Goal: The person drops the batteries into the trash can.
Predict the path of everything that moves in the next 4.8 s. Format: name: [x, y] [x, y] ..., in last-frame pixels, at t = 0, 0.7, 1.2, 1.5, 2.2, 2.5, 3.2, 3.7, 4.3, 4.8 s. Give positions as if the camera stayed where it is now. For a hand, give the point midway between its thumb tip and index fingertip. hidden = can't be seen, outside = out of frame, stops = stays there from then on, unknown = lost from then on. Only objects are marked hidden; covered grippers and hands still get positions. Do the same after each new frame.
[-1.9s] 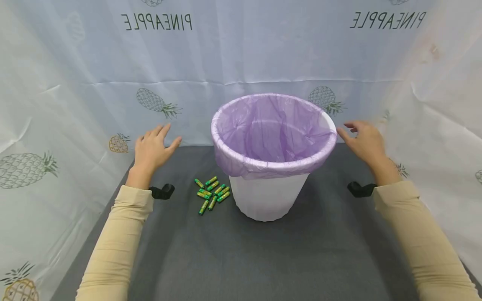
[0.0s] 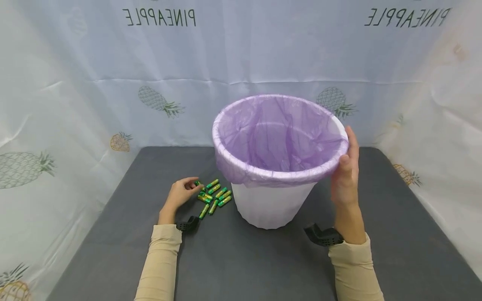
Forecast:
green and yellow battery: [199, 185] [200, 186] [198, 181] [195, 175] [193, 159] [194, 151] [208, 136] [226, 135] hidden hidden
left hand: [198, 184] [198, 188] [197, 182] [195, 176] [191, 160] [190, 150] [204, 136] [222, 137] [215, 139] [201, 153]

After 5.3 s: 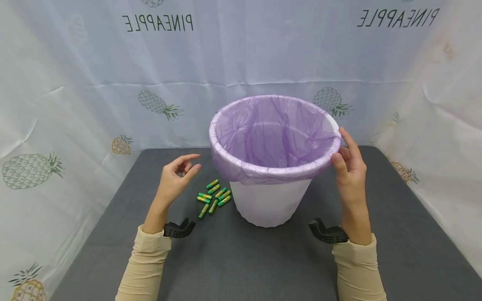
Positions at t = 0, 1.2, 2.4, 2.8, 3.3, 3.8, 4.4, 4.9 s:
green and yellow battery: [212, 183] [212, 183] [212, 183] [211, 184] [209, 179] [202, 166] [194, 152] [189, 139]
left hand: [198, 163] [204, 176] [207, 187] [204, 188] [202, 184] [196, 171] [187, 157] [182, 145]

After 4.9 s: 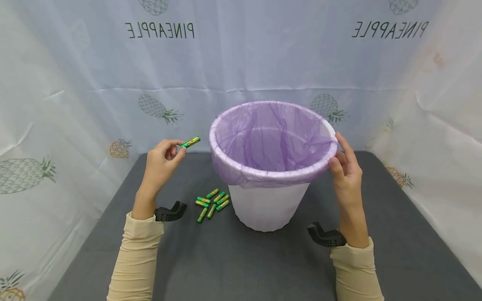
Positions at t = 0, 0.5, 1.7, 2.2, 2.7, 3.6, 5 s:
green and yellow battery: [191, 142] [188, 134] [220, 133] [223, 142] hidden hidden hidden
left hand: [182, 148] [179, 141] [211, 140] [216, 140] [212, 144] [191, 166] [192, 193]

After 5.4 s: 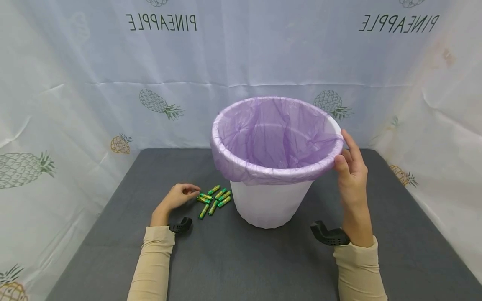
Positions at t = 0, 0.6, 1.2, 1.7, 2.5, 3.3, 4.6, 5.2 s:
green and yellow battery: [205, 196] [206, 197] [206, 199] [206, 200] [205, 199] [199, 182] [189, 163] [192, 151]
left hand: [198, 194] [199, 198] [199, 203] [200, 204] [197, 202] [191, 187] [181, 169] [183, 158]

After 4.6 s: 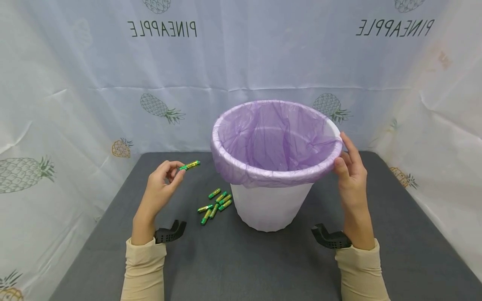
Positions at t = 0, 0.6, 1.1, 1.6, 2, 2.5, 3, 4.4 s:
green and yellow battery: [190, 166] [193, 154] [206, 139] [223, 140] [226, 140] hidden hidden hidden
left hand: [182, 172] [183, 161] [196, 145] [213, 141] [216, 141] [219, 141] [210, 146] [192, 176]

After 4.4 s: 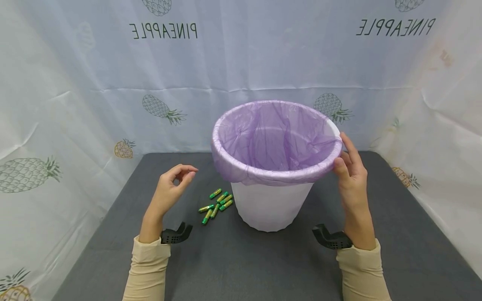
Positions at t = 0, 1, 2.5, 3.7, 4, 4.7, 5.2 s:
green and yellow battery: [206, 208] [206, 208] [204, 207] [201, 202] [200, 198] [197, 186] [194, 179]
left hand: [193, 176] [196, 192] [200, 212] [198, 206] [197, 204] [194, 193] [192, 185]

